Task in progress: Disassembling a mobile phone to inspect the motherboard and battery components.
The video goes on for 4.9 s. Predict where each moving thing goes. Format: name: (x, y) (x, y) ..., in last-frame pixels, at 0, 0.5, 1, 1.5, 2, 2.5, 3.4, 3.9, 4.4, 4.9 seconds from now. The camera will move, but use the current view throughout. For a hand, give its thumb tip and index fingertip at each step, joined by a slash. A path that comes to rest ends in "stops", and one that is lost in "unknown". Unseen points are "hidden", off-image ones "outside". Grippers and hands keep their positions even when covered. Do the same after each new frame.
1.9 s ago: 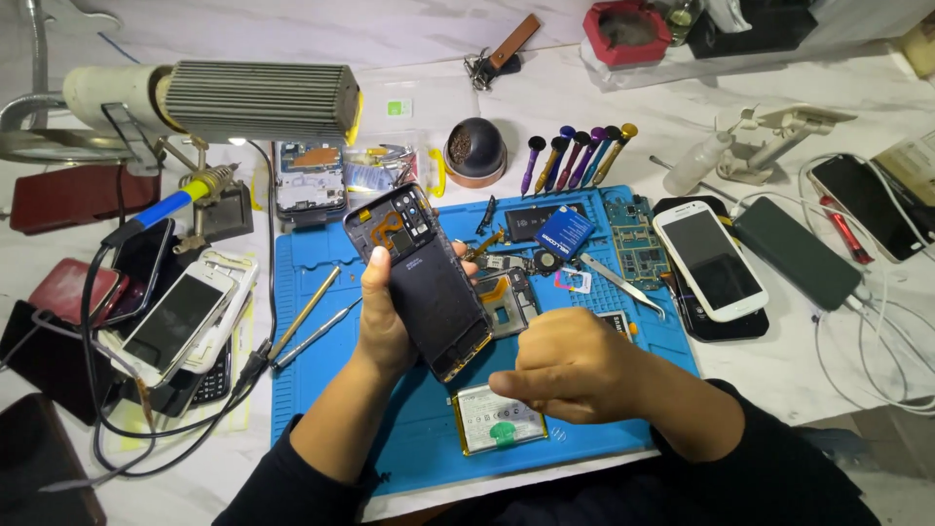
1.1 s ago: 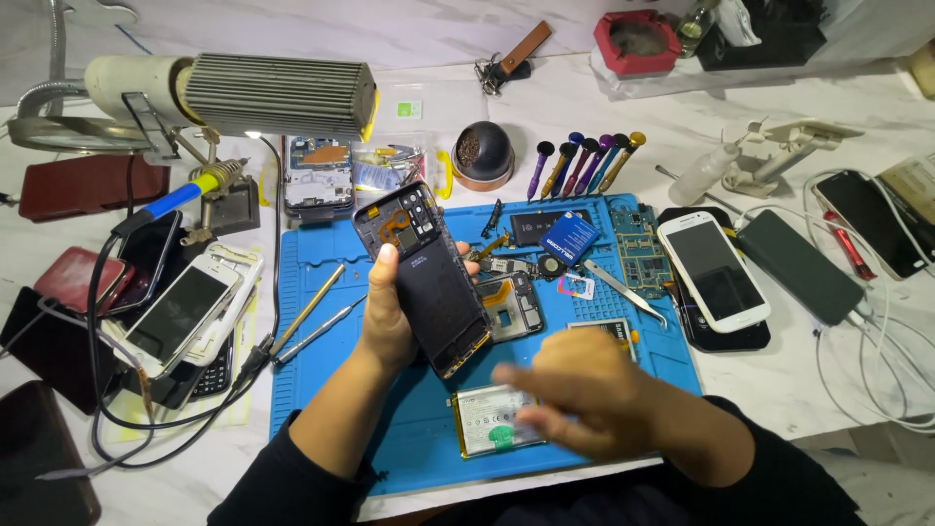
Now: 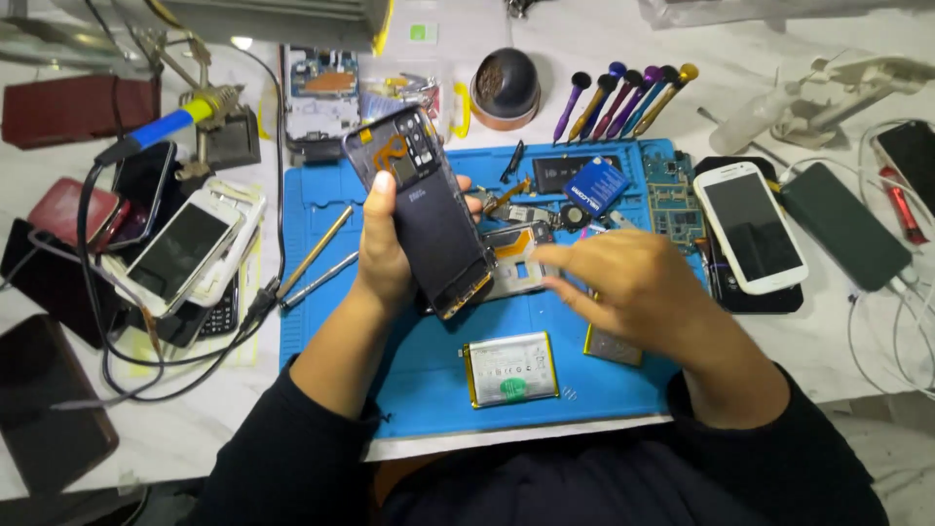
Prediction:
dark phone back cover: (422, 210) (410, 209) (418, 212) (417, 209) (417, 210) (411, 206) (472, 232) (475, 235) (480, 235) (483, 234)
phone body with orange flex cable: (501, 266) (491, 279) (496, 286) (500, 294) (516, 305) (541, 229) (573, 177) (585, 175) (572, 170) (554, 189)
left hand: (382, 182)/(472, 183) (369, 168)/(456, 183) (351, 168)/(460, 182) (349, 166)/(460, 183) (342, 165)/(462, 180) (337, 160)/(448, 171) (445, 180)/(476, 172) (447, 181)/(477, 174) (449, 181)/(488, 171) (450, 186)/(488, 176)
right hand: (551, 282)/(530, 259) (537, 318)/(521, 286) (524, 317)/(506, 251) (521, 316)/(511, 239) (531, 272)/(527, 282) (563, 206)/(552, 216) (619, 169)/(591, 155) (657, 167)/(611, 131) (630, 172)/(588, 145) (584, 212)/(559, 167)

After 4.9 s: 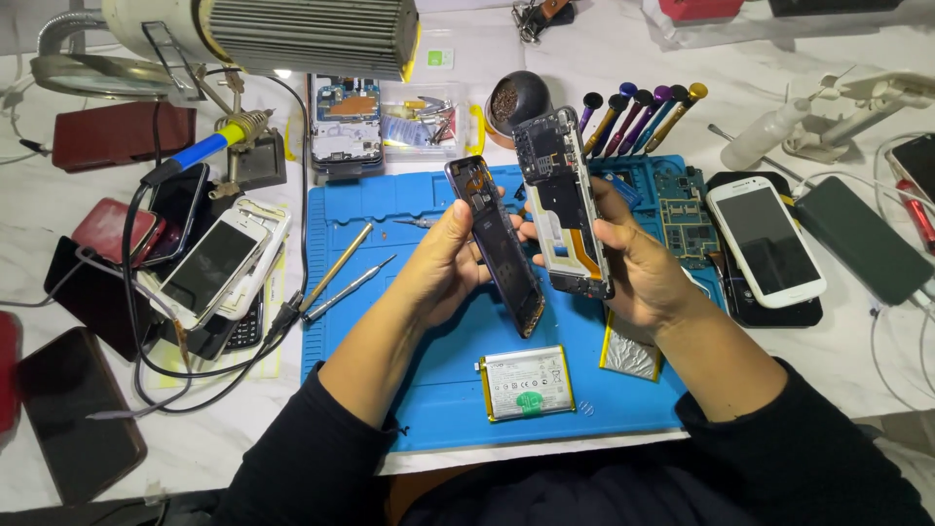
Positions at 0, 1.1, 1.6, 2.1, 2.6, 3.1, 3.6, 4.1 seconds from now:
phone body with orange flex cable: (564, 203) (529, 246) (449, 487) (485, 419) (557, 240) (532, 251) (545, 242) (541, 245)
left hand: (464, 201)/(500, 192) (466, 200)/(491, 190) (464, 206)/(489, 199) (459, 210)/(487, 195) (467, 213)/(499, 195) (494, 219)/(513, 199) (451, 208)/(503, 195) (470, 207)/(497, 198)
right hand: (593, 224)/(568, 182) (536, 325)/(540, 224) outside/(473, 455) (529, 445)/(518, 454) (566, 256)/(567, 195) (529, 276)/(551, 209) (551, 260)/(553, 208) (550, 265)/(555, 209)

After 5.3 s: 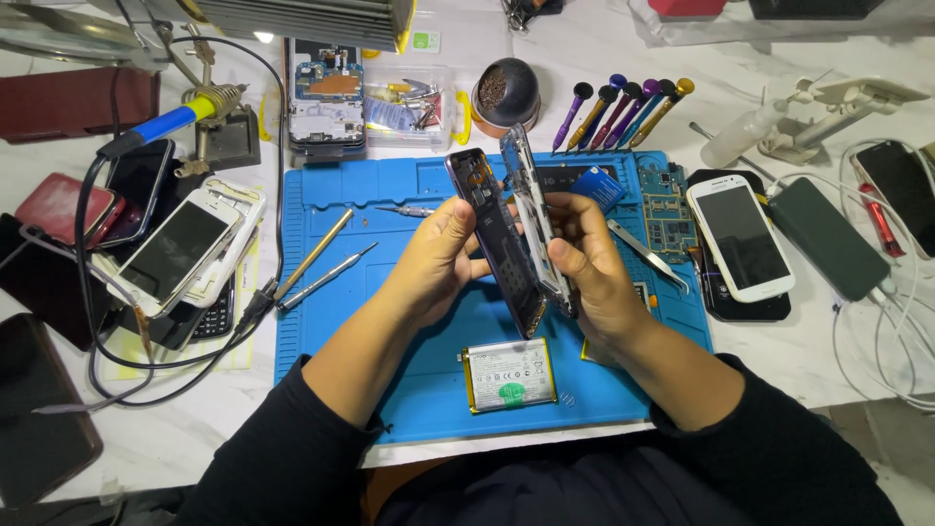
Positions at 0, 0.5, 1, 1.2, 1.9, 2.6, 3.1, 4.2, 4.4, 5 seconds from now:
phone body with orange flex cable: (538, 221) (537, 224) (528, 229) (519, 234) (516, 239) (519, 233) (513, 243) stops
left hand: (471, 197)/(502, 193) (465, 197)/(504, 180) (466, 204)/(489, 183) (490, 210)/(482, 177) (482, 204)/(494, 189) (481, 200)/(494, 181) (499, 205)/(504, 193) (499, 207)/(500, 181) (499, 210)/(500, 186) (513, 237)/(497, 186)
right hand: (551, 240)/(545, 196) (547, 249)/(542, 197) (535, 272)/(548, 203) (516, 284)/(539, 207) (527, 278)/(538, 208) (525, 270)/(541, 204) (516, 280)/(536, 210) (515, 284)/(529, 216) (512, 286)/(527, 217) (510, 290)/(528, 214)

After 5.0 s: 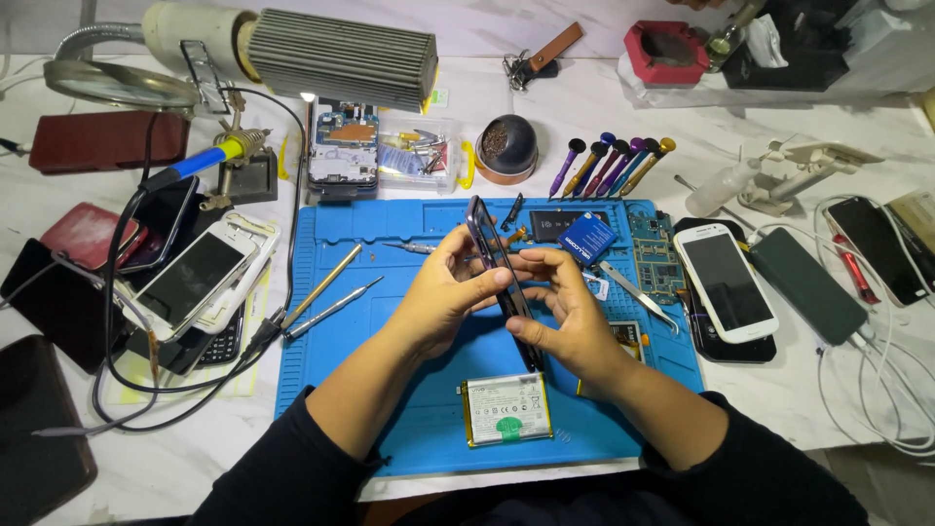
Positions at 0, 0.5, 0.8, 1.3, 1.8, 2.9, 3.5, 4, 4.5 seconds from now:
dark phone back cover: (503, 288) (503, 286) (503, 287) (501, 286) (499, 283) (483, 269) (471, 263) (470, 261) (462, 255)
phone body with orange flex cable: (510, 283) (509, 282) (508, 282) (505, 284) (503, 282) (488, 263) (476, 256) (475, 252) (470, 247)
left hand: (510, 276)/(496, 229) (514, 277)/(499, 231) (517, 277)/(502, 229) (515, 275)/(497, 225) (511, 270)/(498, 224) (465, 230)/(470, 227) (449, 224)/(459, 224) (440, 222)/(451, 218) (447, 218)/(447, 207)
right hand: (507, 325)/(524, 255) (505, 330)/(526, 257) (504, 332)/(523, 256) (501, 332)/(515, 254) (498, 331)/(511, 255) (516, 336)/(506, 275) (509, 320)/(511, 263) (516, 316)/(505, 268) (532, 316)/(532, 258)

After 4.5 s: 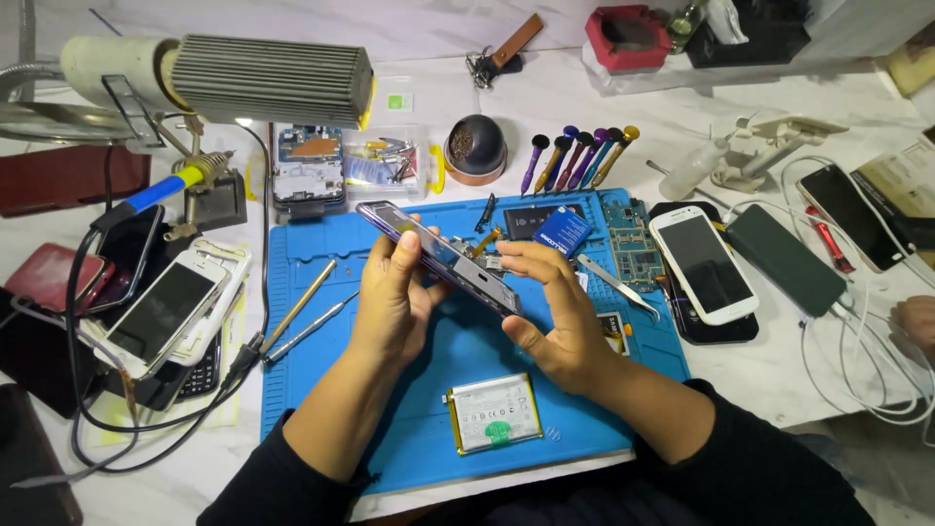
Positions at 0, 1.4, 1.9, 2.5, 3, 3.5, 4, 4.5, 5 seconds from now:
dark phone back cover: (435, 264) (462, 284) (447, 275) (439, 285) (440, 284) (444, 287) (445, 287) (448, 293) (433, 269)
phone body with orange flex cable: (443, 256) (466, 280) (489, 239) (508, 218) (498, 227) (499, 233) (499, 237) (495, 244) (463, 228)
left hand: (414, 229)/(417, 217) (464, 249)/(445, 227) (436, 236)/(442, 219) (407, 244)/(453, 220) (406, 247)/(450, 210) (414, 255)/(458, 213) (407, 252)/(451, 217) (407, 261)/(458, 219) (400, 238)/(421, 205)
right hand: (503, 324)/(500, 264) (487, 321)/(481, 270) (534, 266)/(499, 245) (557, 228)/(505, 233) (552, 234)/(503, 243) (549, 238)/(502, 247) (552, 234)/(500, 250) (543, 239)/(493, 253) (529, 323)/(537, 257)

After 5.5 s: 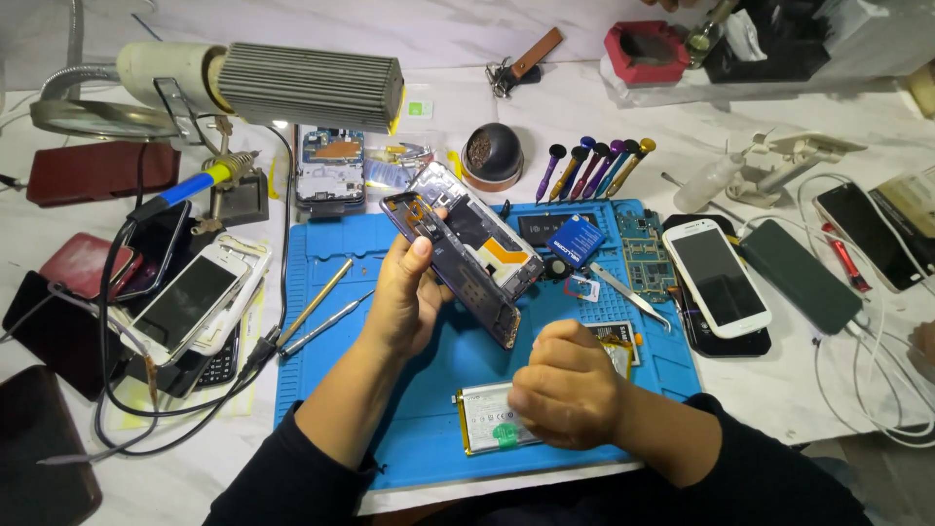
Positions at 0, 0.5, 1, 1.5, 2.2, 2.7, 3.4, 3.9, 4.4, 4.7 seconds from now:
dark phone back cover: (451, 270) (455, 272) (456, 271) (457, 274) (458, 276) (455, 275) (445, 274) (452, 285) (453, 290) (454, 295)
phone body with orange flex cable: (479, 232) (482, 235) (483, 234) (483, 237) (486, 236) (486, 235) (477, 233) (484, 245) (485, 250) (496, 257)
left hand: (426, 244)/(441, 216) (433, 246)/(445, 216) (435, 245)/(447, 215) (434, 249)/(448, 216) (433, 253)/(449, 218) (432, 254)/(447, 218) (420, 241)/(440, 209) (429, 252)/(449, 216) (431, 254)/(458, 219) (424, 249)/(467, 222)
right hand: (519, 411)/(513, 396) (502, 463)/(473, 511) (499, 456)/(473, 502) (478, 445)/(482, 439) (494, 444)/(491, 447) (490, 446)/(489, 445) (549, 316)/(542, 287) (553, 271)/(559, 239) (555, 264)/(559, 242) (552, 259)/(518, 261)

